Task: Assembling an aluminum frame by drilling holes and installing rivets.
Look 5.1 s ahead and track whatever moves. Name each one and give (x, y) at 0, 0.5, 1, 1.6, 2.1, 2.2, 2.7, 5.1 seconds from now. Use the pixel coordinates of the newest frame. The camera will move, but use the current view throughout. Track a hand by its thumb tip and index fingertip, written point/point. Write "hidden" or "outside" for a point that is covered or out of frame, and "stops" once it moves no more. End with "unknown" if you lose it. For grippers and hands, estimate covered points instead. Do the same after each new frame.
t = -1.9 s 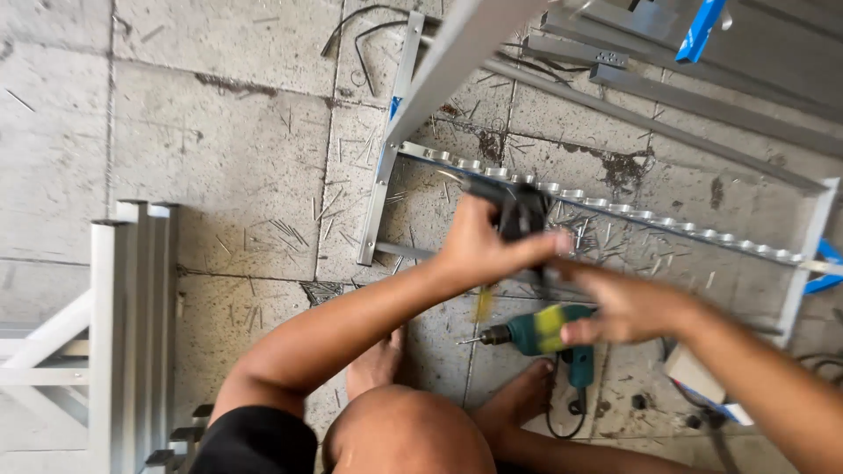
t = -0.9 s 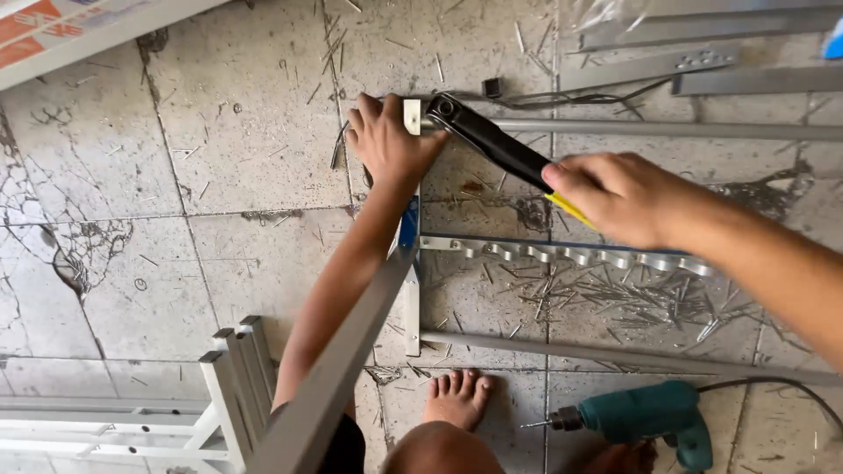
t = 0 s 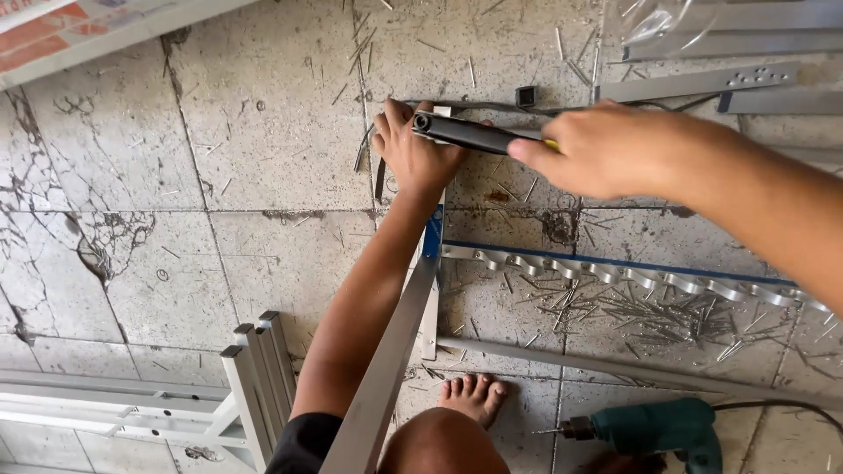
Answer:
black hand riveter with yellow grips: (485, 138) (479, 128) (486, 122) (478, 123) (478, 135) (487, 125) (484, 123) outside
left hand: (482, 123)/(434, 117) (441, 154)/(410, 142) (450, 148)/(495, 124) (420, 99)/(472, 104) (423, 102)/(474, 107) stops
right hand: (522, 142)/(573, 178) (513, 154)/(566, 173) (526, 183)/(560, 175) (533, 205)/(547, 185) (539, 213)/(552, 196) (548, 215)/(557, 197) (541, 211)/(552, 192) outside

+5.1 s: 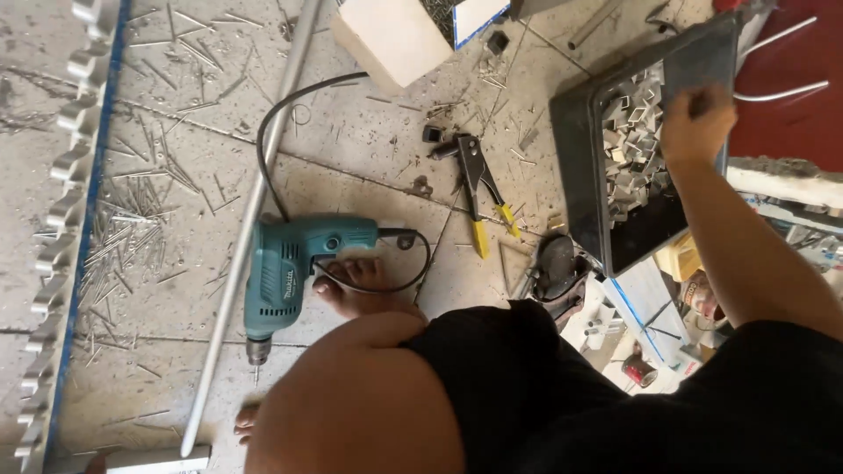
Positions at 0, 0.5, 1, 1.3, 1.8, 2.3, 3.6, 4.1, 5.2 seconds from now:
teal corded electric drill: (290, 266) (290, 266) (290, 266) (290, 266) (290, 266) (290, 266) (290, 266) (251, 258) outside
small aluminum angle bracket: hidden (609, 124) outside outside outside outside outside hidden hidden
right hand: (671, 101)/(665, 103) (604, 125)/(613, 108) outside outside outside outside outside (263, 284)/(238, 240) outside

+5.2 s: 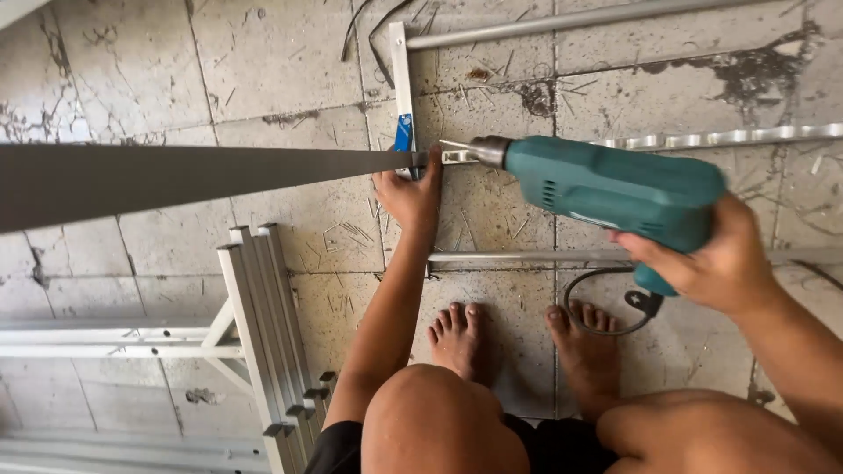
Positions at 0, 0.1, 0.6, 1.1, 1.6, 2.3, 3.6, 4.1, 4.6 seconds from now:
teal corded electric drill: (613, 191) (572, 166) (526, 145) (514, 151) (492, 158) (509, 166) (508, 165) (496, 161) (491, 157)
right hand: (631, 250)/(649, 194) (598, 224)/(609, 171) (569, 206)/(560, 145) (566, 211)/(552, 148) (553, 201)/(538, 154) (556, 221)/(554, 164) (543, 219)/(553, 166) (540, 213)/(553, 167) (537, 208)/(546, 158)

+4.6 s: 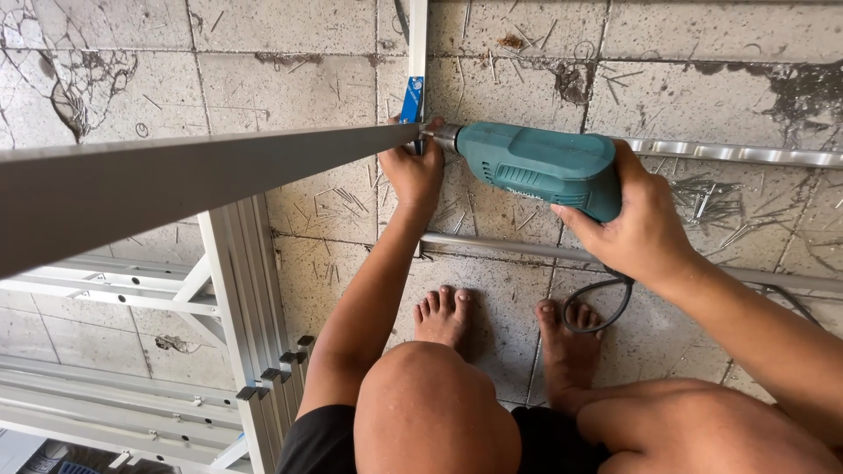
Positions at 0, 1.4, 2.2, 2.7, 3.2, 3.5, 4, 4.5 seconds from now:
teal corded electric drill: (540, 166) (566, 175) (553, 169) (531, 146) (533, 157) (529, 154) (523, 148) (529, 156)
left hand: (439, 122)/(425, 129) (433, 112)/(429, 138) (439, 114)/(431, 143) (442, 120)/(435, 137) (444, 121)/(434, 123) (442, 120)/(427, 110) (438, 116)/(430, 121) (442, 116)/(424, 113)
right hand: (560, 205)/(581, 151) (590, 223)/(605, 158) (585, 196)/(580, 142) (586, 188)/(529, 118) (592, 202)/(536, 137) (587, 195)/(543, 132) (585, 187)/(538, 129) (592, 201)/(557, 141)

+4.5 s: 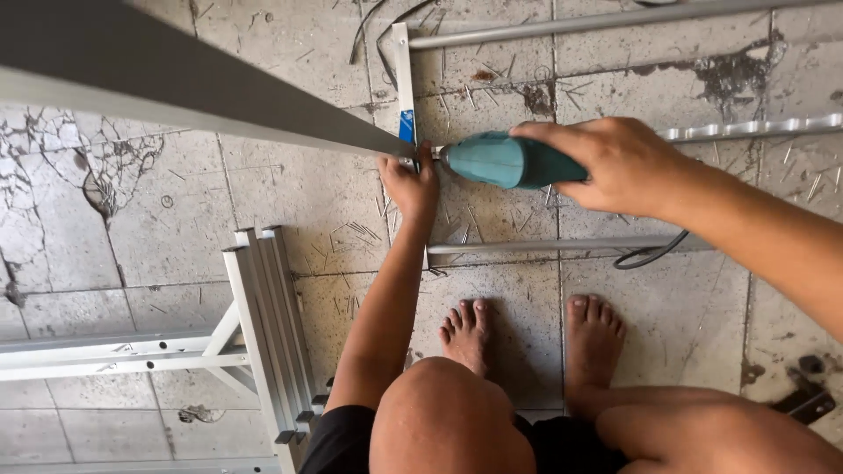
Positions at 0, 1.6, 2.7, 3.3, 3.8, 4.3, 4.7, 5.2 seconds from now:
black hand riveter with yellow grips: (803, 399) outside (667, 316) (645, 315) (610, 318) (587, 319) (581, 258) (513, 236)
teal corded electric drill: (507, 159) (680, 336) stops
small blind rivet: hidden hidden hidden (703, 304) (662, 298) (627, 298) (561, 201) (453, 165)
right hand: (565, 178)/(525, 130) outside (825, 216)/(814, 194) (720, 302)/(723, 293) (682, 295)/(679, 293) (651, 309)/(618, 280) (543, 263)/(553, 264) (528, 281)/(481, 278)

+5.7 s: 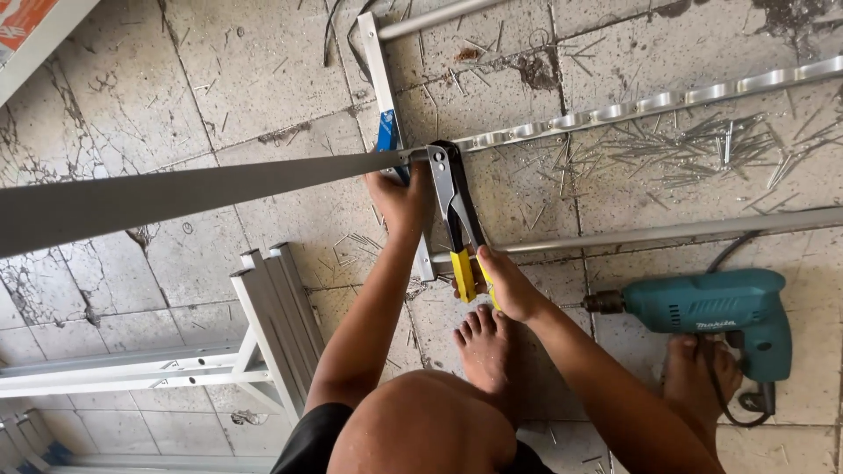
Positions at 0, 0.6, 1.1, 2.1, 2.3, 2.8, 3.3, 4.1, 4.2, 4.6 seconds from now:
black hand riveter with yellow grips: (456, 211) (455, 206) (449, 210) (445, 203) (450, 207) (471, 219) (471, 218) (504, 210) (522, 240) (653, 310)
left hand: (423, 160)/(389, 144) (425, 171)/(389, 155) (420, 158)/(378, 171) (422, 151)/(386, 167) (431, 161)/(393, 172) (455, 174)/(399, 185) (457, 194)/(403, 179) (447, 200)/(496, 199) (495, 202)/(525, 205) (659, 342)/(662, 310)
right hand: (483, 246)/(455, 257) (451, 265)/(465, 276) (488, 262)/(491, 268) (445, 273)/(462, 259) (447, 283)/(462, 278) (462, 275)/(471, 278) (461, 252)/(481, 272) (519, 272)/(525, 271) (554, 311)/(571, 312) (728, 423)/(724, 390)

